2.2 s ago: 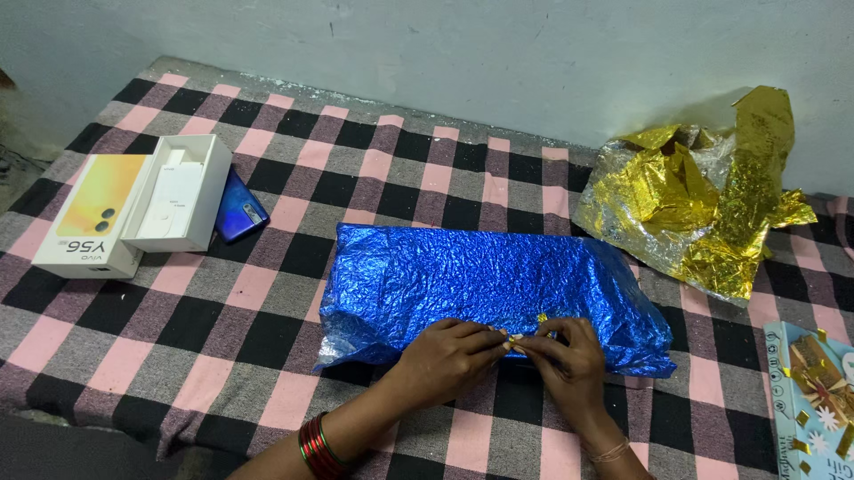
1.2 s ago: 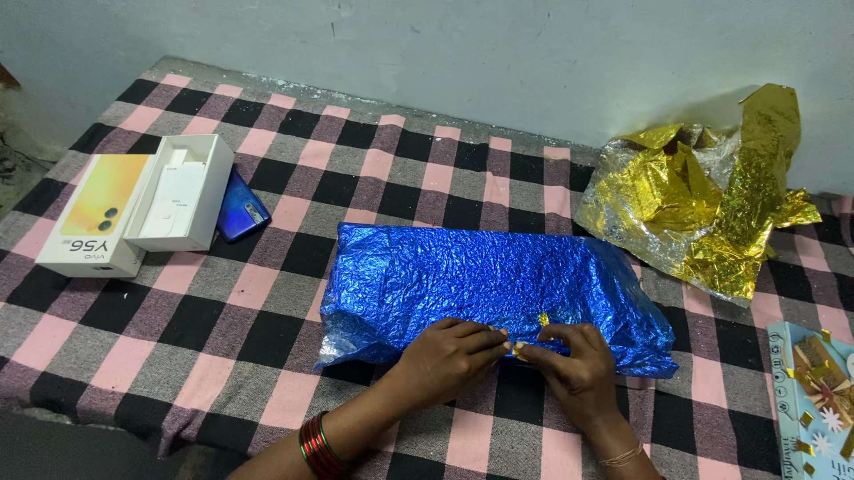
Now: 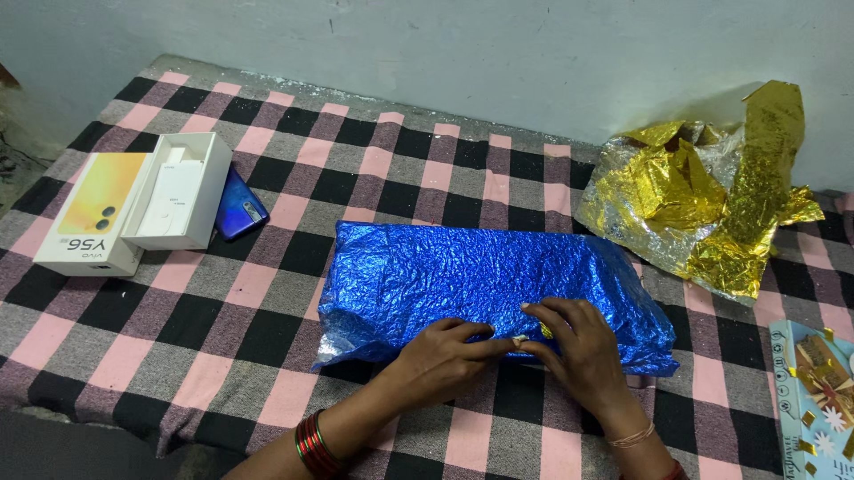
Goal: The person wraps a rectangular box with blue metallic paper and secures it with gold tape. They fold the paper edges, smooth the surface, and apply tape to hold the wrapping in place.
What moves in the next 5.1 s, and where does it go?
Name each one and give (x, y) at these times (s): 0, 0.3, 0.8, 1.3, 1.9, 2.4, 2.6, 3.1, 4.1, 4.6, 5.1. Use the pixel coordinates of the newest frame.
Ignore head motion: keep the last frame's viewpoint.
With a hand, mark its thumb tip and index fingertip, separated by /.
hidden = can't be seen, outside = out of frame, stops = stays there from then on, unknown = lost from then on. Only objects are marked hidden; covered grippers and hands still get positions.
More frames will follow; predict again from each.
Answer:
right hand: (521, 347)/(529, 305) (519, 350)/(527, 297) (521, 354)/(525, 304) (522, 357)/(526, 310) (524, 361)/(536, 331) (523, 362)/(530, 332) (523, 364)/(530, 331) (522, 365)/(536, 324) (534, 351)/(526, 337) (525, 349)/(530, 330) (526, 340)/(526, 328)

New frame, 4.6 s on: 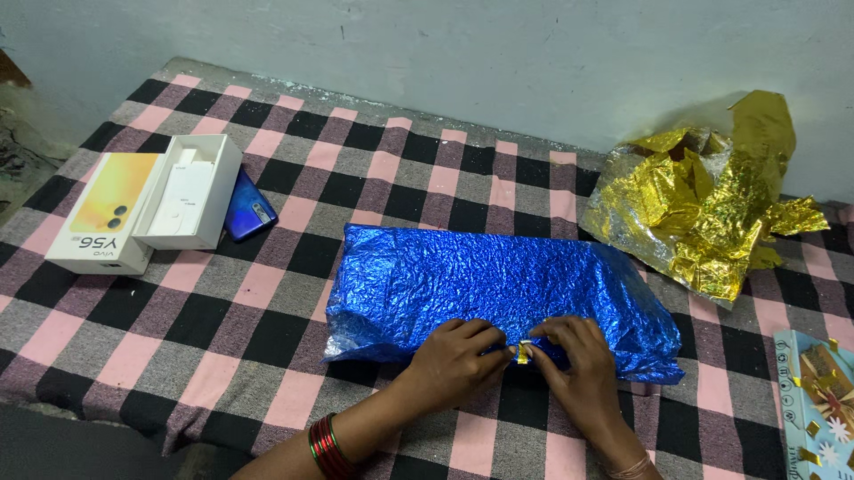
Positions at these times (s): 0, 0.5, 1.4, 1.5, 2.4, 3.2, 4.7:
right hand: (529, 352)/(534, 334) (531, 343)/(531, 331) (537, 369)/(534, 352) (537, 365)/(537, 350) (522, 364)/(528, 353) (519, 347)/(519, 338) (522, 373)/(524, 354)

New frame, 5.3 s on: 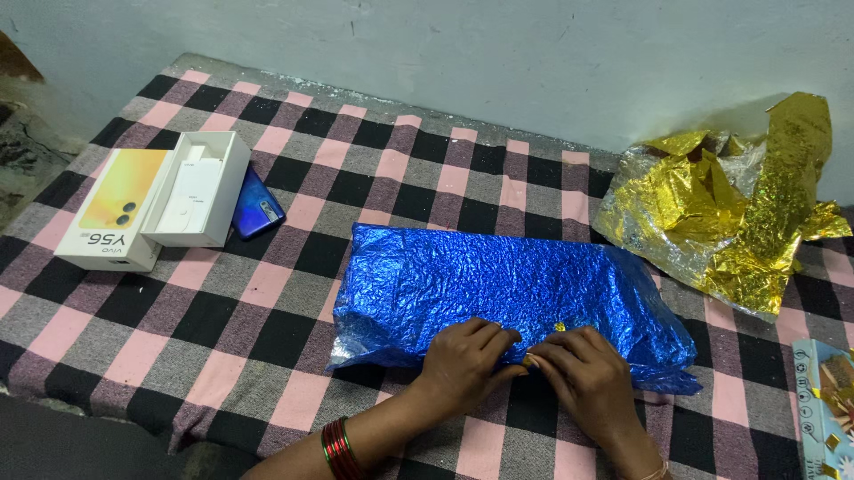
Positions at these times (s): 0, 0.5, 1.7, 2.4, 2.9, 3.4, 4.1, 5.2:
left hand: (525, 373)/(515, 339) (526, 372)/(520, 330) (516, 377)/(515, 354) (518, 374)/(517, 353) (516, 373)/(519, 351) (514, 370)/(509, 338) (521, 392)/(518, 345) (496, 289)/(477, 255)
right hand: (534, 361)/(537, 349) (531, 350)/(535, 339) (524, 333)/(532, 327) (543, 359)/(520, 328) (553, 365)/(524, 331) (565, 363)/(536, 338) (556, 382)/(535, 347) (675, 397)/(657, 384)

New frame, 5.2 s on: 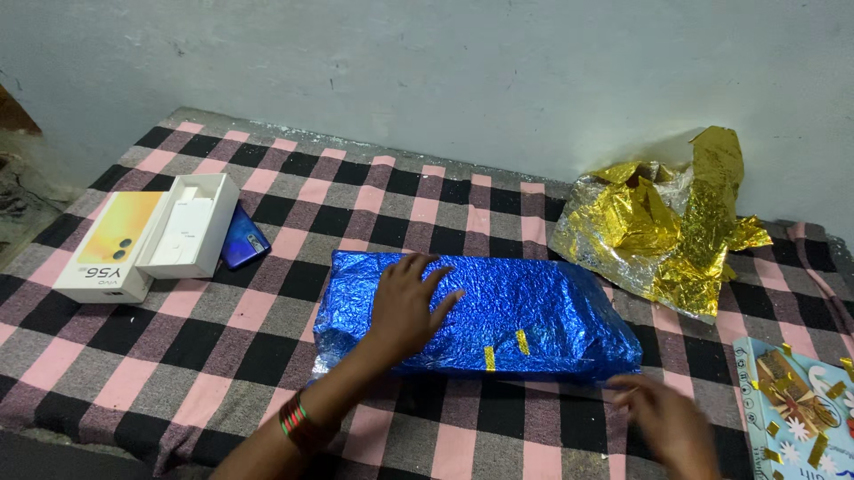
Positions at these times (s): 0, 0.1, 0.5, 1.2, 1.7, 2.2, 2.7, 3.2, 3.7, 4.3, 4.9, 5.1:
box wrapped in blue metallic paper: (474, 316) (474, 316) (470, 314) (462, 352) (475, 346) (569, 253) (574, 265) (581, 274) (596, 263) (596, 284) (597, 307) (577, 310)
small strip of gold tape: (490, 359) (490, 359) (490, 359) (525, 372) (529, 370) (559, 358) (611, 337) (651, 353) (690, 346) hidden hidden hidden
left hand: (462, 295)/(446, 267) (458, 270)/(442, 238) (456, 241)/(421, 258) (460, 259)/(436, 286) (475, 262)/(443, 272) (495, 231)/(477, 217) (487, 250)/(465, 208) (510, 234)/(460, 182) (560, 241)/(469, 166) (771, 383)/(696, 319) (853, 277)/(740, 235) outside
right hand: (630, 390)/(615, 380) (596, 410)/(582, 403) (554, 381)/(552, 402) (566, 355)/(568, 348) (548, 343)/(565, 324) (591, 277)/(659, 236) (598, 303)/(668, 263) (747, 301)/(701, 240) (721, 252)/(683, 217) (659, 316)/(623, 286) (720, 335)/(698, 277) (714, 331)/(677, 278)

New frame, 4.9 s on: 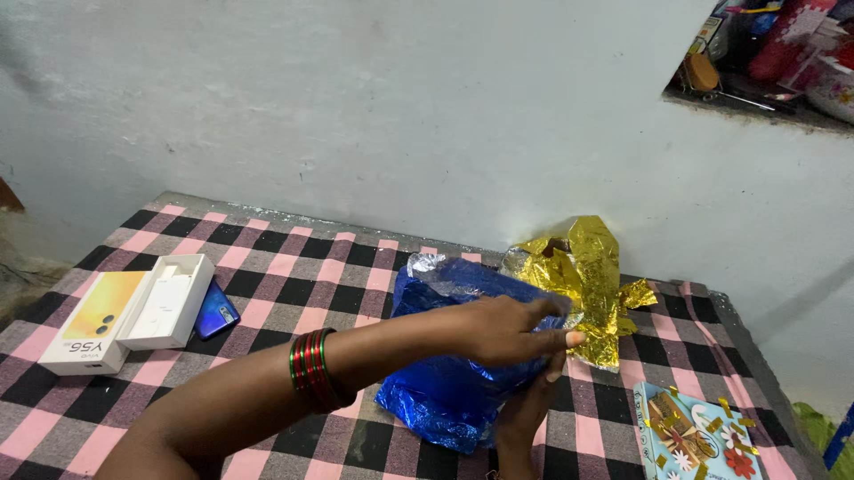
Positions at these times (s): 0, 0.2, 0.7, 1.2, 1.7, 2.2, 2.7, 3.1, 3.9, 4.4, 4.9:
left hand: (582, 336)/(559, 308) (580, 289)/(596, 271) (512, 344)/(527, 319) (547, 319)/(547, 320) (524, 375)/(548, 354) (557, 322)/(572, 327) (530, 336)/(529, 317) (520, 256)/(515, 263) (495, 216)/(490, 215) (571, 369)/(526, 308) (537, 316)/(521, 320)
right hand: (559, 375)/(559, 335) (561, 372)/(550, 335) (565, 378)/(553, 338) (562, 377)/(541, 341) (548, 377)/(542, 344) (560, 375)/(543, 340) (558, 371)/(538, 338) (552, 371)/(540, 342) (559, 366)/(545, 336) (538, 350)/(530, 334) (566, 355)/(552, 313)

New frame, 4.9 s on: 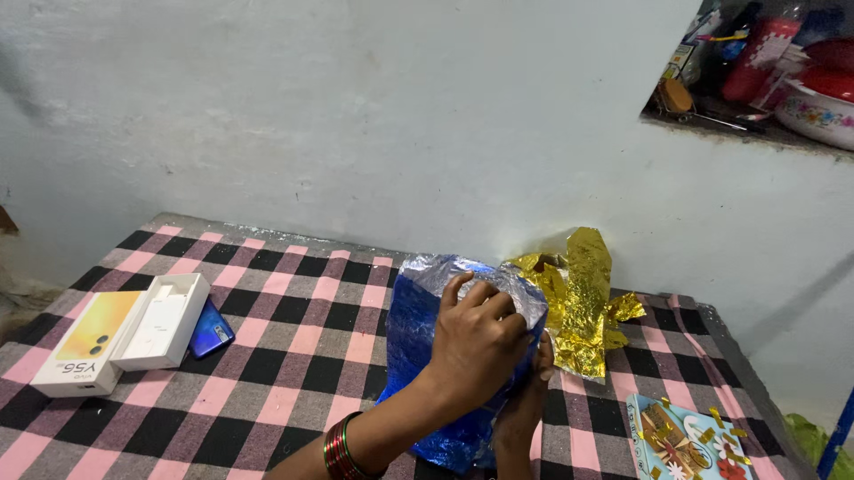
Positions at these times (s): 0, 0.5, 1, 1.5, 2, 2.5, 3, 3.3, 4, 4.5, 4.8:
box wrapped in blue metallic paper: (456, 357) (459, 349) (462, 355) (460, 339) (459, 347) stops
left hand: (526, 330)/(511, 334) (535, 328)/(520, 311) (534, 317)/(520, 299) (531, 304)/(516, 289) (531, 303)/(513, 296) (536, 307)/(525, 297) (535, 307)/(521, 296) (533, 307)/(520, 298) (541, 306)/(533, 291) (509, 389)/(513, 365) (514, 382)/(515, 358)
right hand: (556, 368)/(543, 327) (495, 358)/(537, 333) (509, 363)/(538, 312) (529, 358)/(540, 313) (543, 358)/(550, 318) (528, 343)/(546, 319) (514, 340)/(539, 311) (510, 338)/(530, 312) (506, 339)/(517, 322) stops

